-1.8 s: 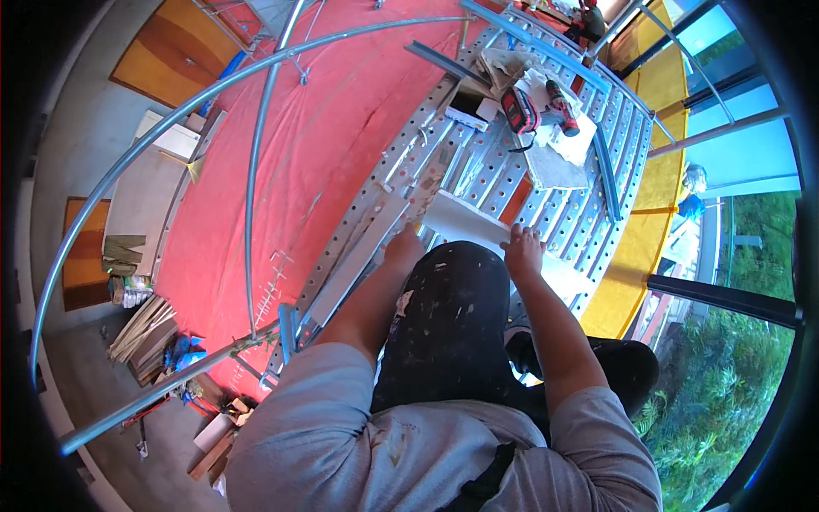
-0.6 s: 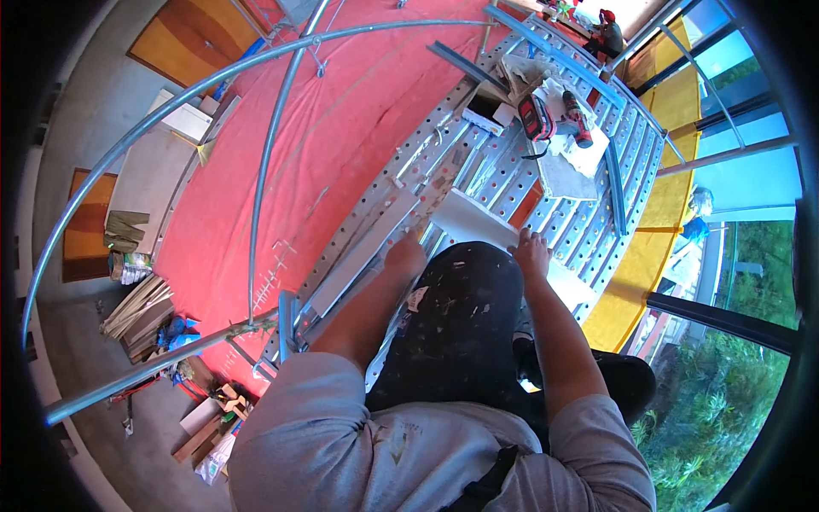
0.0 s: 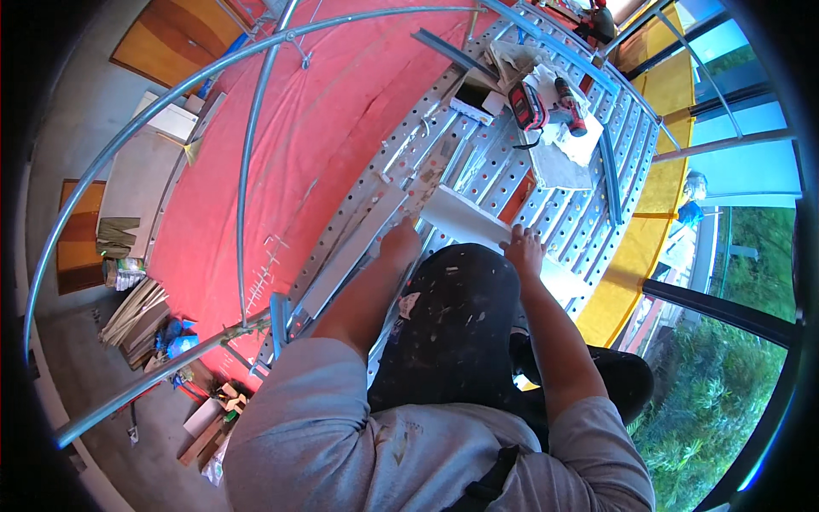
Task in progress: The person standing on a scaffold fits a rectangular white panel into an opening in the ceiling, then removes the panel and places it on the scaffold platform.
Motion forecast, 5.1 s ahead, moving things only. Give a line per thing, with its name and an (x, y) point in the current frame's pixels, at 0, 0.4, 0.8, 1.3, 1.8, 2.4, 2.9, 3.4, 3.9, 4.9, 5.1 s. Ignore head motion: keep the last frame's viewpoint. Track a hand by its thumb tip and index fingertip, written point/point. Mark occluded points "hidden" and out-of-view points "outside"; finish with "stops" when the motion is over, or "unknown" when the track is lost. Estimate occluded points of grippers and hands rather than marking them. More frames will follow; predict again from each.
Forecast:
yellow utility knife: (413, 223) (403, 235) (410, 222) (406, 222) (412, 222) (401, 229) (421, 211) (421, 210) (418, 214) (399, 237) (363, 275)
left hand: (408, 231)/(403, 225) (404, 243)/(396, 234) (409, 231)/(403, 222) (405, 232)/(399, 225) (409, 229)/(403, 224) (403, 237)/(394, 226) (420, 222)/(411, 211) (422, 225)/(411, 212) (418, 225)/(406, 211) (395, 247)/(383, 241) (360, 289)/(349, 273)

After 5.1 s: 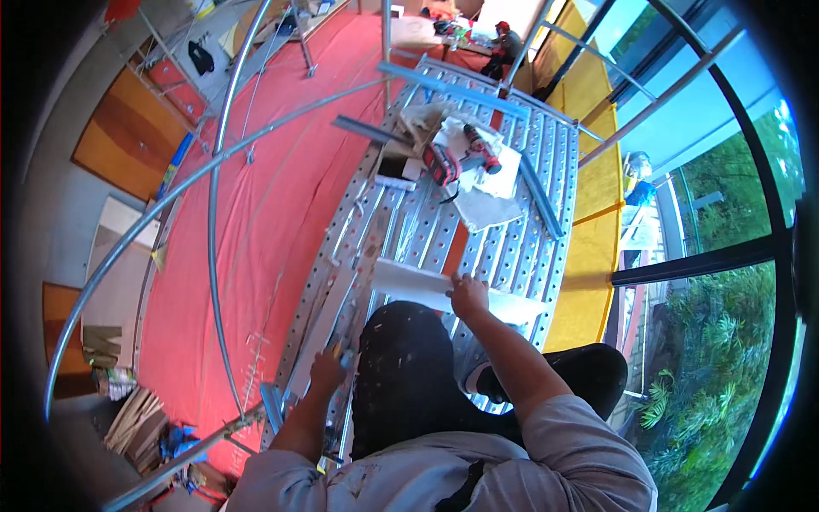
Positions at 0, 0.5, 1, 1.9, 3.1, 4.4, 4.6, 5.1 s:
white rectangular panel: (450, 292) (441, 278) (501, 228) (699, 271) hidden hidden hidden hidden
yellow utility knife: (338, 349) (328, 367) (328, 367) hidden hidden hidden hidden hidden
left hand: (339, 362)/(326, 350) (369, 250)/(343, 217) (440, 206)/(438, 192) (703, 234)/(682, 132) unknown
right hand: (447, 289)/(452, 276) (436, 276)/(437, 263) (494, 230)/(491, 218) (692, 329)/(688, 319) unknown

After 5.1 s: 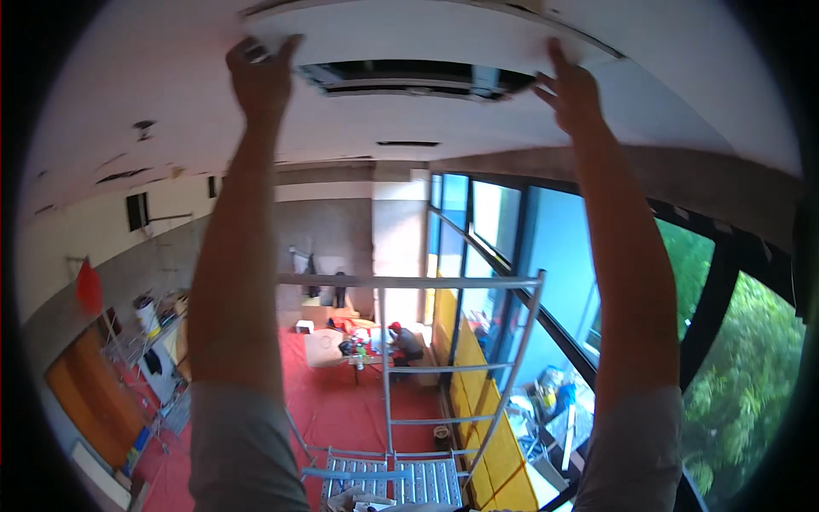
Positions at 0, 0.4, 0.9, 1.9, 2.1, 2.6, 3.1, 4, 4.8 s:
white rectangular panel: (422, 32) (424, 29) (424, 31) (432, 27) (398, 29) (395, 27) (431, 23) (398, 28) (433, 25)
left hand: (315, 26)/(263, 35) (297, 37)/(280, 40) (295, 37)/(281, 39) (311, 47)/(308, 61) (311, 50)/(307, 62) (312, 50)/(305, 61) (314, 53)/(311, 60) (309, 53)/(311, 58) (308, 54)/(303, 57)
right hand: (555, 64)/(561, 49) (565, 38)/(568, 57) (568, 36)/(564, 58) (577, 38)/(585, 56) unknown

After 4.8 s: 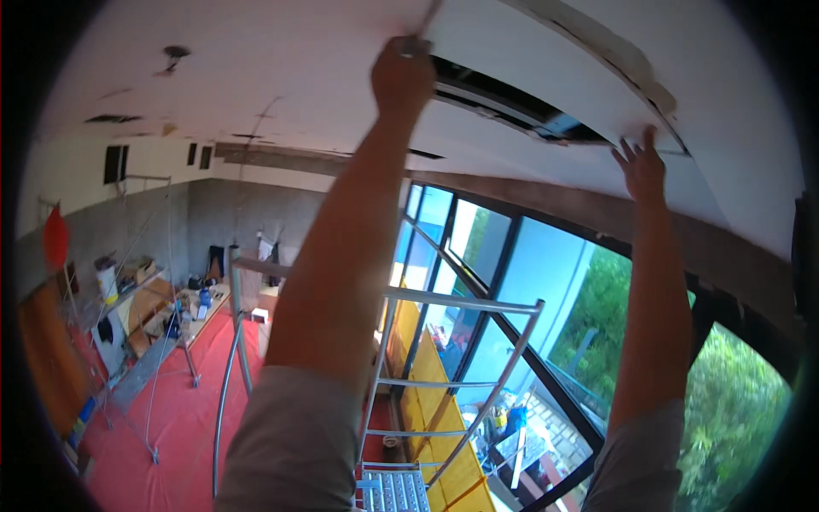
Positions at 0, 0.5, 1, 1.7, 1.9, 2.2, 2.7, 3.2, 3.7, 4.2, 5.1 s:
white rectangular panel: (550, 67) (555, 73) (542, 71) (552, 71) (556, 72) (547, 70) (542, 68) (543, 77) (500, 187) (424, 438) outside
left hand: (426, 40)/(412, 40) (435, 40)/(409, 34) (413, 43)/(386, 40) (428, 40)/(404, 38) (434, 38)/(407, 35) (428, 38)/(407, 35) (436, 39)/(405, 38) (432, 53)/(411, 39) (399, 143)/(385, 126) (373, 393)/(371, 381) outside/(359, 511)
right hand: (647, 126)/(637, 126) (653, 123)/(648, 136) (636, 119)/(626, 123) (648, 120)/(644, 137) (649, 121)/(643, 135) (650, 123)/(644, 132) (653, 121)/(641, 129) (653, 129)/(645, 135) (577, 212)/(618, 192) (451, 434)/(462, 438) outside

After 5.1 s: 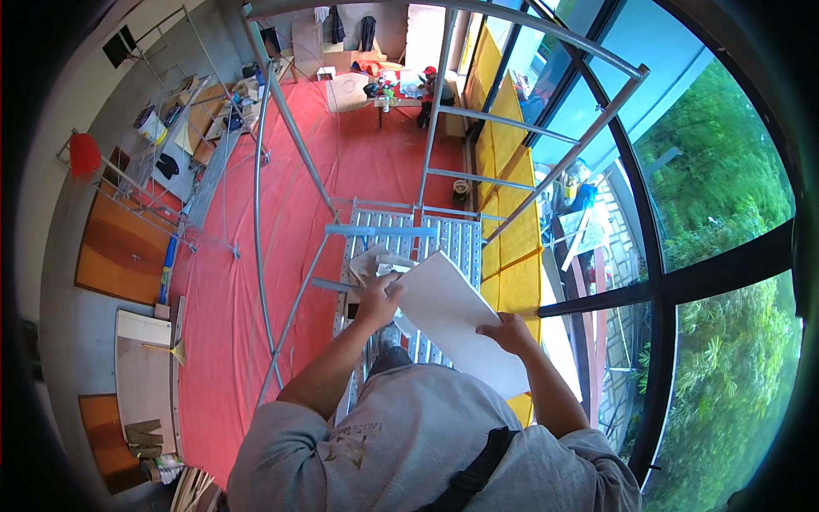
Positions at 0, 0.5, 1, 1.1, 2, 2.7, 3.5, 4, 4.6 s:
white rectangular panel: (461, 320) (479, 367) (470, 387) (464, 390) (438, 393) (441, 381) (408, 357) (399, 371) (400, 371)
left hand: (402, 286)/(395, 271) (421, 347)/(413, 333) (412, 375)/(406, 363) (408, 380)/(401, 369) (386, 380)/(381, 370) (395, 376)/(389, 368) (369, 365)/(366, 354) (356, 396)/(351, 389) (353, 426)/(350, 423)
right hand: (477, 327)/(487, 322) (499, 373)/(507, 363) (487, 394)/(498, 382) (481, 396)/(492, 384) (455, 398)/(469, 390) (453, 382)/(463, 374) (412, 357)/(418, 349) (401, 373)/(408, 366) (404, 374)/(407, 367)

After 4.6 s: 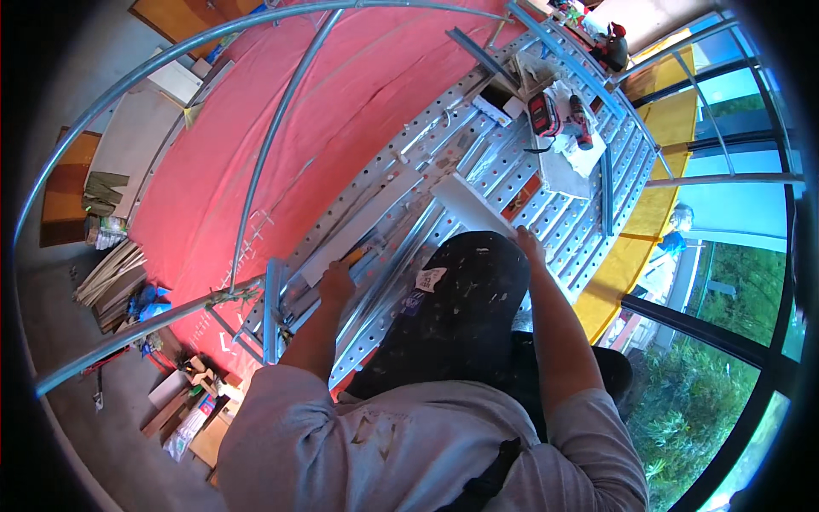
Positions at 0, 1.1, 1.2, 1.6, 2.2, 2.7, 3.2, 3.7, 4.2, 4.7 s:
yellow utility knife: (353, 257) (353, 257) (353, 257) (353, 257) (397, 232) (429, 205) (435, 199) (426, 207) (434, 203) (432, 200)
left hand: (346, 272)/(345, 265) (350, 261)/(346, 258) (353, 264)/(347, 260) (347, 268)/(330, 267) (385, 246)/(381, 245) (422, 217)/(413, 210) (427, 217)/(420, 210) (418, 223)/(412, 214) (426, 218)/(416, 211) (422, 216)/(416, 208)
right hand: (505, 235)/(514, 230) (510, 239)/(518, 228) (510, 241)/(518, 230) (513, 241)/(521, 230) (502, 229)/(517, 210) (502, 227)/(514, 219) (501, 229)/(512, 220) stops

